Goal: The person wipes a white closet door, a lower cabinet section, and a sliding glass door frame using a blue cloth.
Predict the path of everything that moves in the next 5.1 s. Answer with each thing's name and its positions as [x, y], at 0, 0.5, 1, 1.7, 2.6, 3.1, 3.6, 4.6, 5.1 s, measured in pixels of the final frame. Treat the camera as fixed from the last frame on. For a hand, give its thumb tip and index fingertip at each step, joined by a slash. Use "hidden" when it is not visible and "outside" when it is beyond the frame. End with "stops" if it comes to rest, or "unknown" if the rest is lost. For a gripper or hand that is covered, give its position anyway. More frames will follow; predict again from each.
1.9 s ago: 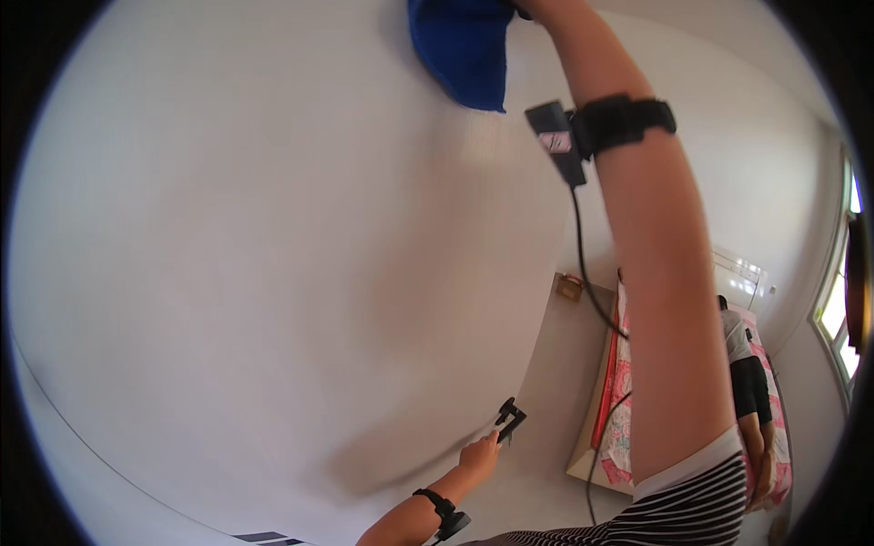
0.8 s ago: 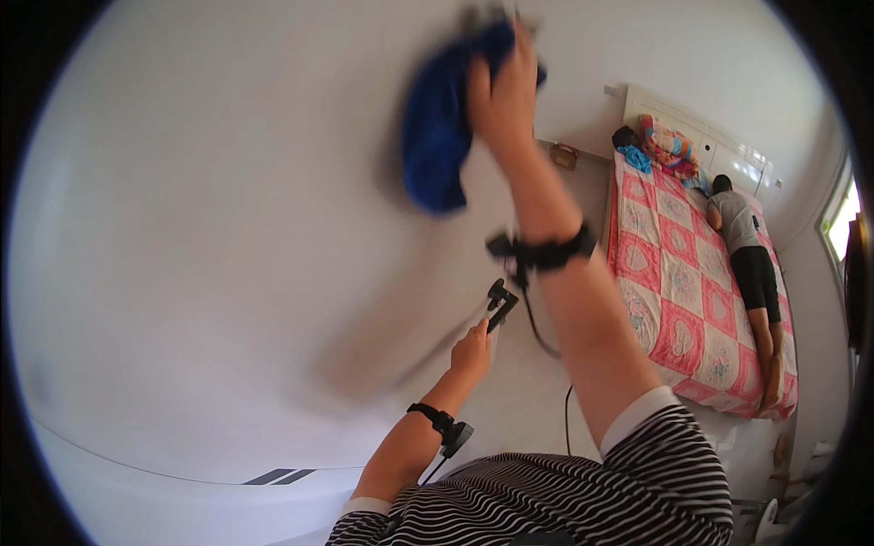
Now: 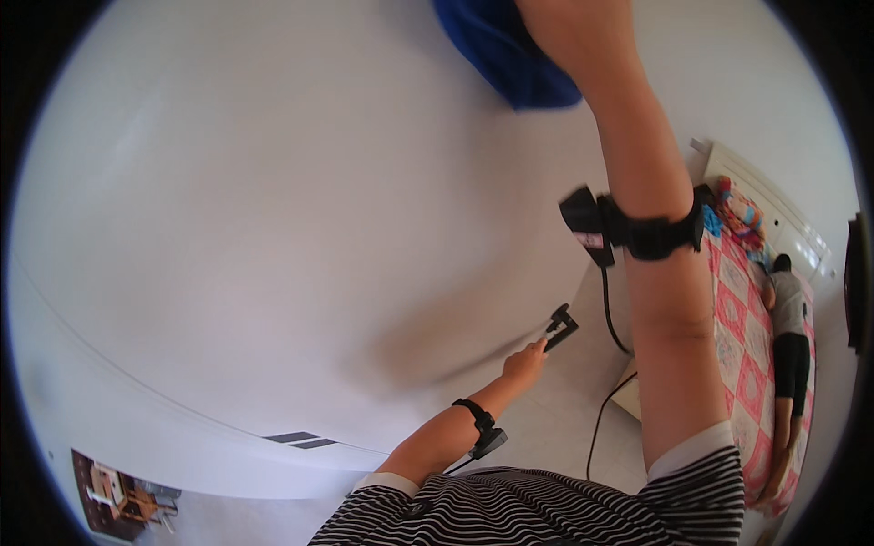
blue and gray cloth: [503, 49] [438, 358] [375, 229] [449, 450] [396, 410] [292, 320] [284, 353] [132, 249] [271, 375]
white door with black handle: [355, 266] [357, 290] [361, 307] [330, 388] [330, 388] [360, 357] [352, 348] [333, 333] [315, 304]
left hand: [542, 355]/[541, 339] [551, 354]/[549, 339] [551, 347]/[551, 335] [442, 445]/[466, 439] [385, 408]/[386, 405] [310, 336]/[289, 327] [307, 369]/[275, 353] [149, 272]/[115, 239] [290, 385]/[272, 361]
right hand: outside [446, 341]/[420, 339] [384, 249]/[364, 220] [459, 469]/[437, 445] [577, 301]/[561, 311] [561, 309]/[550, 313] [557, 307]/[548, 311] [550, 296]/[555, 304] [548, 295]/[538, 295]

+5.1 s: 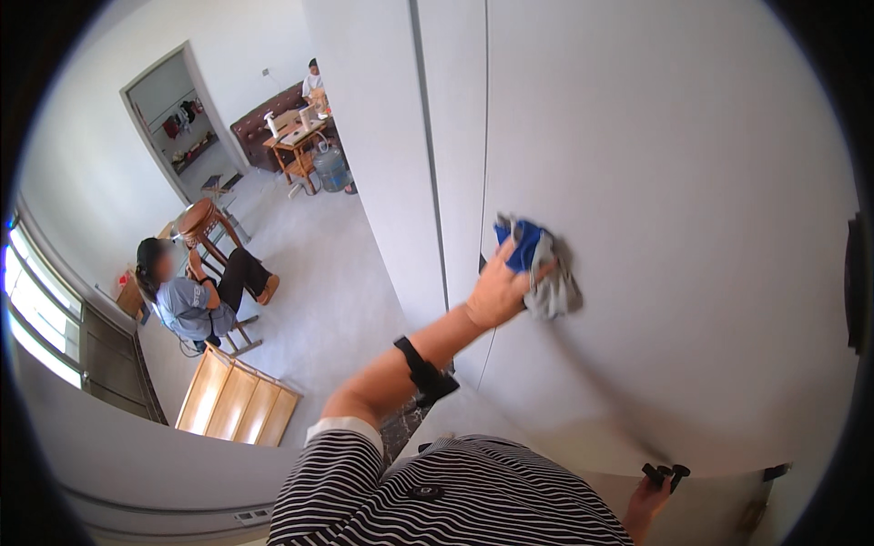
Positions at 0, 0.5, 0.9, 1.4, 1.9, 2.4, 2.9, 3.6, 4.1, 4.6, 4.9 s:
blue and gray cloth: [537, 265] [541, 107] [547, 139] [540, 200] [537, 232] [563, 21] [565, 103] [555, 241] [493, 6] [488, 254] [448, 166]
white door with black handle: [628, 287] [630, 283] [633, 292] [635, 296] [640, 295] [636, 280] [648, 284] [656, 293] [639, 283] [633, 296] [629, 296]
left hand: [535, 286]/[553, 263] [514, 126]/[543, 70] [520, 156]/[553, 97] [528, 228]/[555, 177] [518, 255]/[549, 210] outside [529, 118]/[594, 99] [536, 257]/[544, 255] [466, 16]/outside [484, 269]/[495, 236] [446, 167]/[430, 120]

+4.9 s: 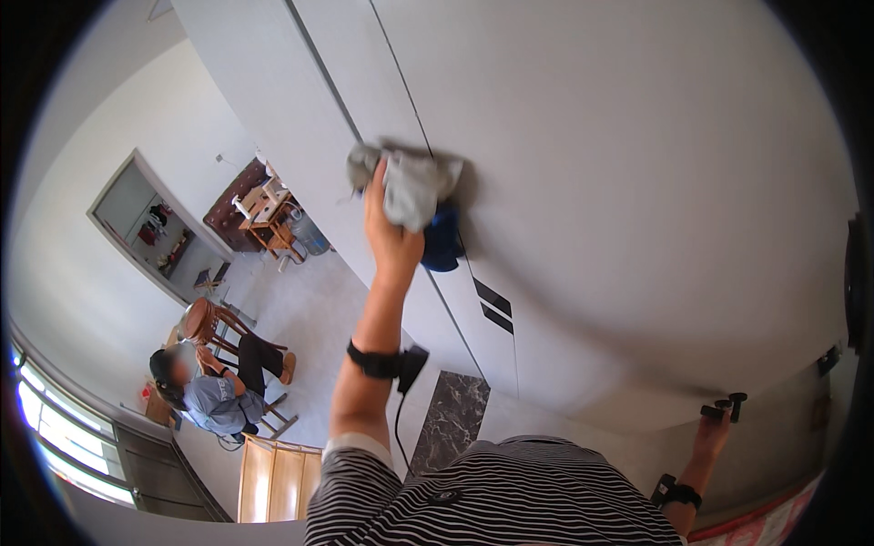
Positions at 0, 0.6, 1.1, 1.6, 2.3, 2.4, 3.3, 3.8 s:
blue and gray cloth: [417, 198] [427, 138] [460, 172] [548, 324] [551, 325] [548, 352] [521, 334] [535, 305]
white door with black handle: [628, 259] [628, 263] [629, 256] [626, 267] [621, 278] [623, 272] [628, 272] [635, 278]
left hand: [415, 200]/[385, 161] [436, 153]/[414, 112] [463, 181]/[452, 139] [540, 336]/[558, 319] [539, 337]/[554, 323] [533, 361]/[548, 351] [522, 338]/[510, 321] [516, 303]/[520, 286]
right hand: [728, 411]/[722, 403] [730, 415]/[725, 405] [730, 406]/[723, 399] [728, 405]/[722, 397] [728, 399]/[721, 393] [729, 395]/[722, 391] [735, 393]/[727, 391] [735, 398]/[728, 396]

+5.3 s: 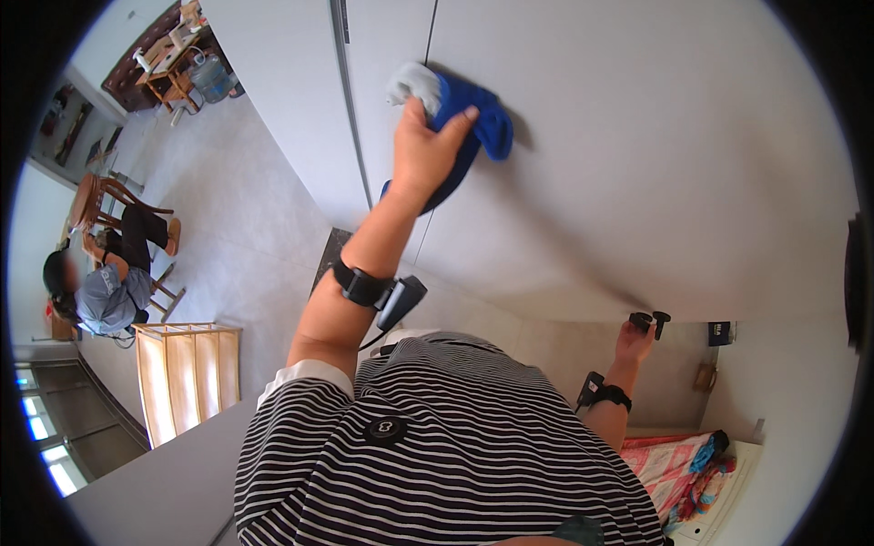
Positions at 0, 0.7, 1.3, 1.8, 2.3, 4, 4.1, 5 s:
blue and gray cloth: [455, 123] [489, 106] [398, 84] [415, 144] [400, 74] [426, 124] [423, 141] [483, 111]
white door with black handle: [574, 164] [599, 158] [596, 157] [595, 156] [600, 160] [609, 159] stops
left hand: [470, 113]/[450, 110] [519, 108]/[491, 91] [411, 86]/[395, 73] [423, 163]/[413, 138] [423, 93]/[413, 71] [436, 140]/[422, 112] [431, 157]/[419, 130] [503, 131]/[506, 90]

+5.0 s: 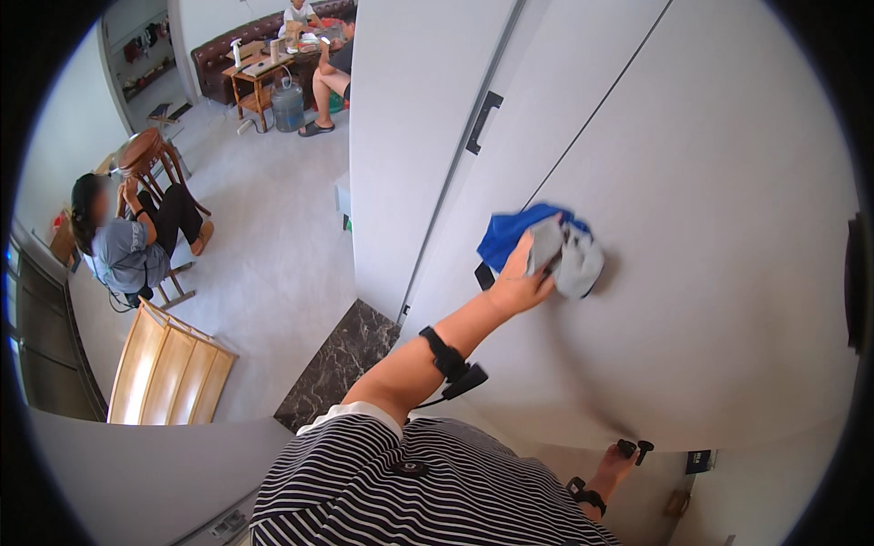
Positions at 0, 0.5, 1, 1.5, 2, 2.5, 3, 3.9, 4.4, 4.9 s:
blue and gray cloth: [545, 250] [596, 152] [528, 292] [457, 271] [475, 344] [418, 455] [421, 438] [460, 461] [503, 490] [528, 503]
white door with black handle: [628, 300] [620, 299] [610, 309] [592, 313] [586, 327] [575, 336] [585, 332] stops
left hand: [555, 270]/[568, 238] [604, 171]/[632, 141] [514, 296]/[536, 276] [459, 259]/[453, 247] [467, 322]/[474, 331] [431, 435]/[424, 439] [419, 421]/[422, 425] [414, 446]/[409, 447] [386, 469]/[379, 472] [420, 501]/[404, 507]
right hand: [639, 452]/[632, 443] [635, 453]/[627, 444] [637, 452]/[628, 444] [639, 448]/[630, 441] [637, 449]/[628, 444] [638, 446]/[621, 439] [601, 428]/[594, 429] [466, 467]/[461, 449] [506, 487]/[503, 489] [530, 501]/[526, 504]

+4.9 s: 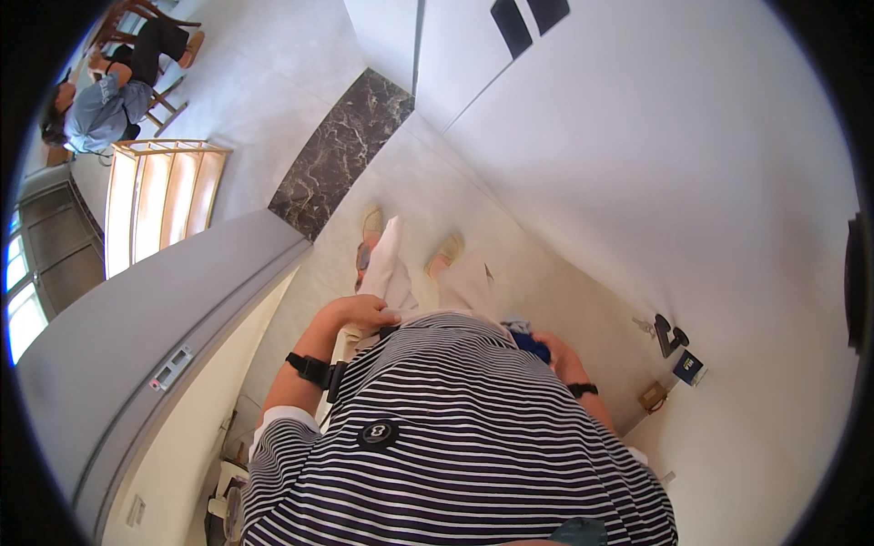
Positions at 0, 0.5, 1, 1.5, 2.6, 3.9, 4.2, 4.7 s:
blue and gray cloth: [526, 341] [464, 340] [468, 252] [443, 187] [428, 114] [441, 74] [427, 119] [445, 153]
left hand: [400, 317]/[384, 320] [379, 318]/[375, 319] [450, 185]/[455, 190] [459, 178]/[460, 176] [451, 200]/[455, 196] [438, 210]/[442, 205] [439, 216]/[442, 211] [432, 220]/[436, 214]
right hand: [529, 340]/[523, 342] [470, 345]/[458, 348] [473, 252]/[472, 243] [445, 201]/[448, 191] [433, 118]/[434, 113] [448, 80]/[443, 75] [433, 122]/[433, 118] [450, 146]/[448, 145]

